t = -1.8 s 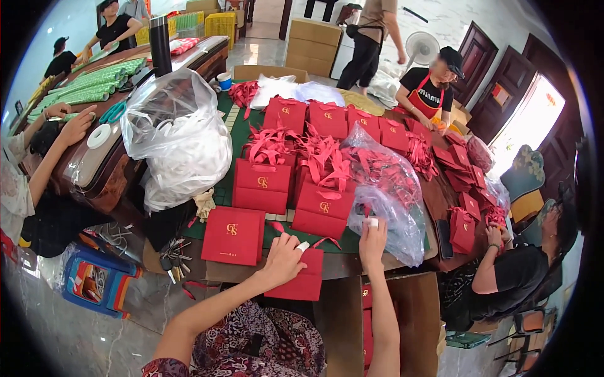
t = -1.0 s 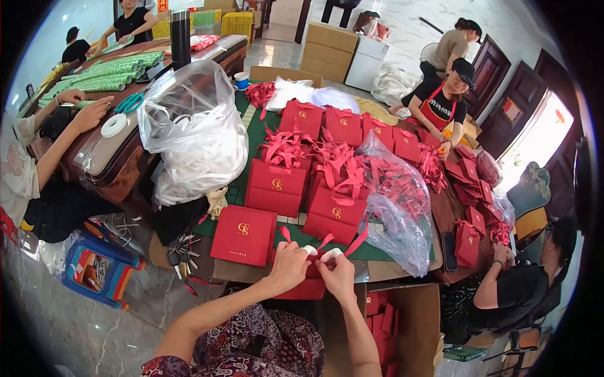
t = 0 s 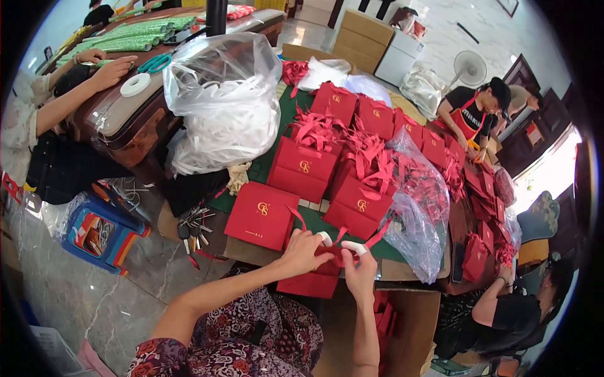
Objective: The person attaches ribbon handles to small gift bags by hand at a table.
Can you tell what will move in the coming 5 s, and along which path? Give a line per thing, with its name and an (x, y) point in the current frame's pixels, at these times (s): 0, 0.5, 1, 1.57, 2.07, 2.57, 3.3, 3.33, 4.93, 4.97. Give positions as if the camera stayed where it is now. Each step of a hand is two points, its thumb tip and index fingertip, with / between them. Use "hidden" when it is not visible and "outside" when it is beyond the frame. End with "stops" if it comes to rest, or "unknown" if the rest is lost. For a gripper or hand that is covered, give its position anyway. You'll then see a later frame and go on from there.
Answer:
red gift bag: (313, 275) (306, 261) (311, 261) hidden hidden (304, 243) (305, 242) (305, 243) (302, 260) (302, 261)
red ribbon handle: (375, 238) (378, 235) (382, 241) hidden hidden (338, 238) (332, 252) (332, 253) (339, 247) (340, 248)
left hand: (331, 257)/(326, 246) (332, 260)/(332, 256) (335, 264)/(335, 261) (339, 264)/(337, 258) (334, 229)/(333, 221) (331, 273)/(333, 260) (318, 268)/(324, 275) (319, 269)/(325, 275) (294, 233)/(295, 228) (294, 233)/(295, 228)
right hand: (345, 250)/(346, 244) (340, 253)/(337, 246) (344, 254)/(340, 252) (347, 236)/(341, 236) (361, 259)/(359, 261) (338, 246)/(333, 234) (334, 285)/(331, 274) (329, 286)/(327, 276) (302, 242)/(307, 238) (302, 242)/(307, 238)

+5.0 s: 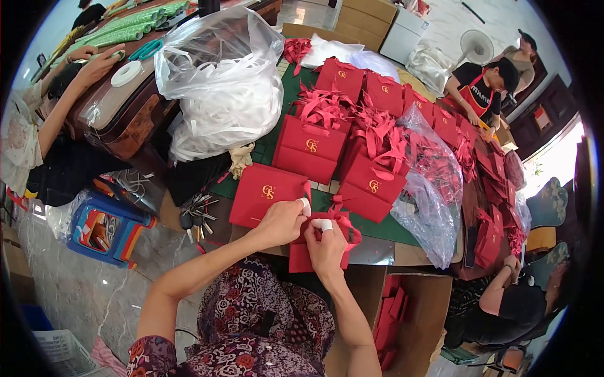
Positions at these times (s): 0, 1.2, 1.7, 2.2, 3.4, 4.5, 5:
red gift bag: (311, 248) (316, 258) (322, 264) (330, 269) (325, 274) (328, 285) (322, 231)
red ribbon handle: (351, 233) (357, 245) (347, 260) (338, 275) (338, 276) (361, 247) (355, 195)
left hand: (302, 218)/(303, 213) (309, 231)/(311, 226) (319, 250)/(318, 237) (320, 258)/(318, 249) (331, 239)/(324, 236) (318, 274)/(325, 242) (310, 215)/(307, 178)
right hand: (311, 227)/(316, 223) (319, 240)/(325, 234) (337, 239)/(338, 235) (330, 248)/(328, 248) (349, 240)/(348, 237) (378, 222)/(375, 218) (352, 236)/(354, 226)

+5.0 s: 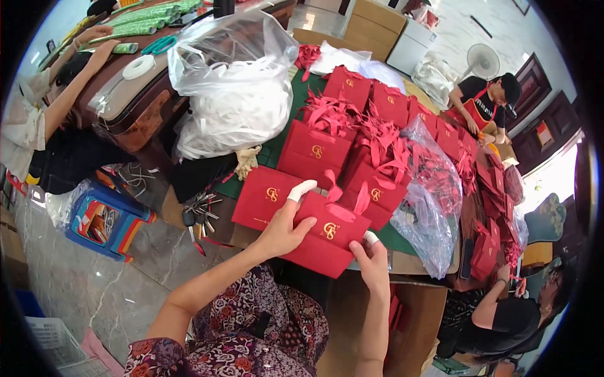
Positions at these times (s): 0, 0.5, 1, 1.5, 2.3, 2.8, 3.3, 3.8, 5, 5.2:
red gift bag: (325, 236) (320, 159) (317, 164) stops
red gift bag: (266, 199) (266, 199) (266, 199) (280, 213) (317, 253) (305, 246) (309, 245) (326, 245) (322, 241) (326, 240)
red ribbon handle: (359, 203) (343, 132) hidden hidden hidden hidden hidden hidden hidden hidden
red ribbon handle: hidden hidden hidden hidden (410, 223) (395, 232) (377, 243) (384, 238) (384, 233) (386, 231)
left hand: (313, 220)/(313, 184) (288, 182)/(282, 170) (284, 193)/(282, 184) (293, 201)/(291, 186) (350, 226)/(347, 211) (375, 255)/(374, 251) (353, 256)/(354, 253) (322, 230)/(323, 210) (325, 237)/(328, 225) (327, 236)/(332, 226)
right hand: (353, 243)/(355, 233) (345, 167)/(350, 165) (339, 173)/(352, 158) (409, 215)/(411, 207) (403, 241)/(404, 239) (375, 255)/(379, 251) (368, 264)/(371, 258) (347, 242)/(348, 234) (340, 234)/(342, 231) (340, 231)/(344, 229)

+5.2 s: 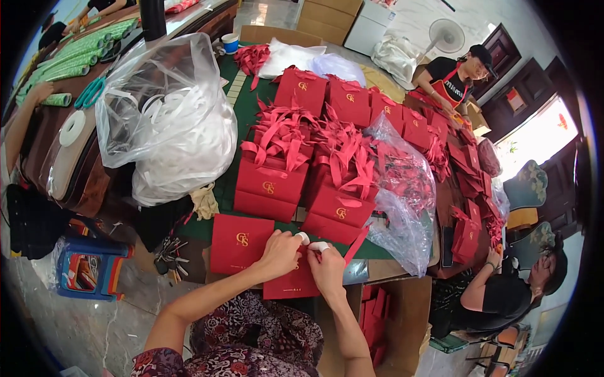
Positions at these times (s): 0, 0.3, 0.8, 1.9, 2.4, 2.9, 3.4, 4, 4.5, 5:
red ribbon handle: (357, 244) (357, 244) (326, 274) (323, 271) (329, 262) (331, 258) (325, 261) (307, 266) (326, 276) (329, 274)
left hand: (298, 255)/(301, 244) (301, 256)/(301, 244) (305, 268)/(304, 259) (304, 270)/(303, 264) (300, 250)/(298, 239) (270, 260)/(267, 239) (276, 256)/(276, 240) (272, 252)/(270, 244) (280, 252)/(282, 252) (279, 253)/(280, 252)
right hand: (309, 250)/(313, 247) (310, 248)/(314, 247) (314, 253)/(313, 251) (314, 239)/(312, 242) (362, 231)/(367, 233) (361, 227)/(366, 228) (344, 247)/(348, 246) (292, 261)/(294, 255) stops

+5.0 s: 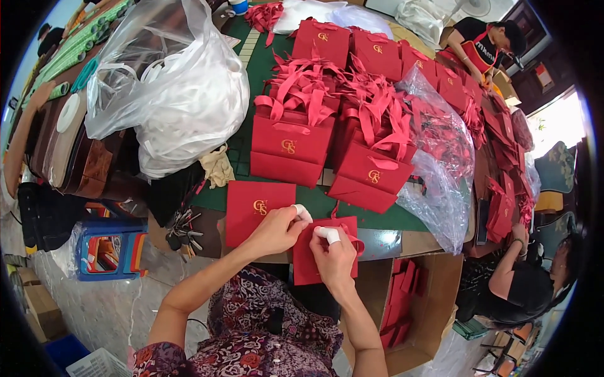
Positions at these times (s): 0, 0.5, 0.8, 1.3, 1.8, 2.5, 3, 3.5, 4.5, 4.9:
red gift bag: (319, 252) (322, 251) (323, 259) (318, 259) (321, 263) (323, 255) (324, 254) (324, 256) (317, 281) (313, 281)
red ribbon handle: (359, 247) (347, 238) (356, 266) (339, 260) (345, 256) (341, 244) (340, 241) (341, 248) (345, 226) (340, 225)
left hand: (304, 223)/(305, 221) (316, 233)/(309, 223) (318, 241)/(314, 228) (314, 246)/(311, 238) (318, 242)/(315, 233) (319, 218)/(313, 210) (321, 210)/(315, 204) (332, 221)/(331, 212) (306, 278)/(302, 244) (303, 275)/(301, 249)
right hand: (316, 236)/(320, 229) (328, 233)/(330, 224) (331, 226)/(330, 223) (321, 228)/(323, 227) (321, 207)/(322, 208) (339, 210)/(344, 207) (343, 212)/(343, 207) (343, 222)/(339, 212) (357, 202)/(356, 203) (351, 207)/(353, 203)

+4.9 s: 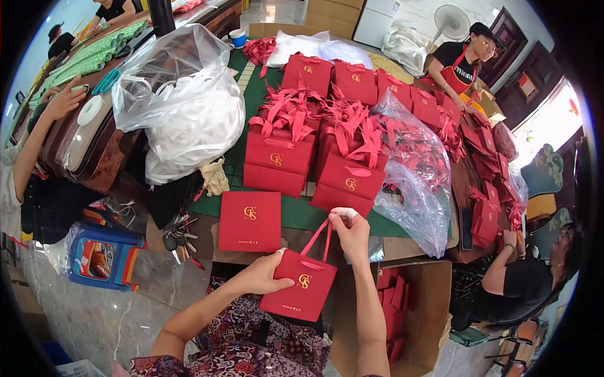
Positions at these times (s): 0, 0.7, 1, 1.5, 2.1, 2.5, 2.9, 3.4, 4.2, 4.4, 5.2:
red gift bag: (299, 287) (315, 239) (313, 243) (314, 247) (316, 250) (313, 256) (314, 258) (314, 262) (308, 263) stops
red ribbon handle: (323, 234) (298, 199) (302, 203) (305, 204) (306, 203) (302, 206) (306, 210) (307, 213) (315, 218) (315, 218) (304, 211)
red ribbon handle: hidden hidden hidden hidden (392, 195) (373, 218) (375, 215) (374, 216) (374, 219) (375, 220) (357, 241)
left hand: (290, 281)/(288, 257) (308, 257)/(308, 232) (305, 270)/(309, 245) (305, 254)/(308, 236) (315, 242)/(316, 219) (313, 244)/(317, 225) (314, 245)/(323, 229) (315, 245)/(321, 233) (318, 256)/(326, 248) (319, 259)/(326, 249) (312, 248)/(312, 235)
right hand: (333, 216)/(334, 213) (311, 264)/(319, 254) (349, 265)/(362, 256) (388, 194)/(388, 184) (389, 201)/(391, 197) (334, 242)/(337, 236) (330, 239)/(336, 235) (330, 245)/(334, 241) (336, 248)/(338, 246) (333, 249)/(333, 249) (364, 235)/(366, 241)

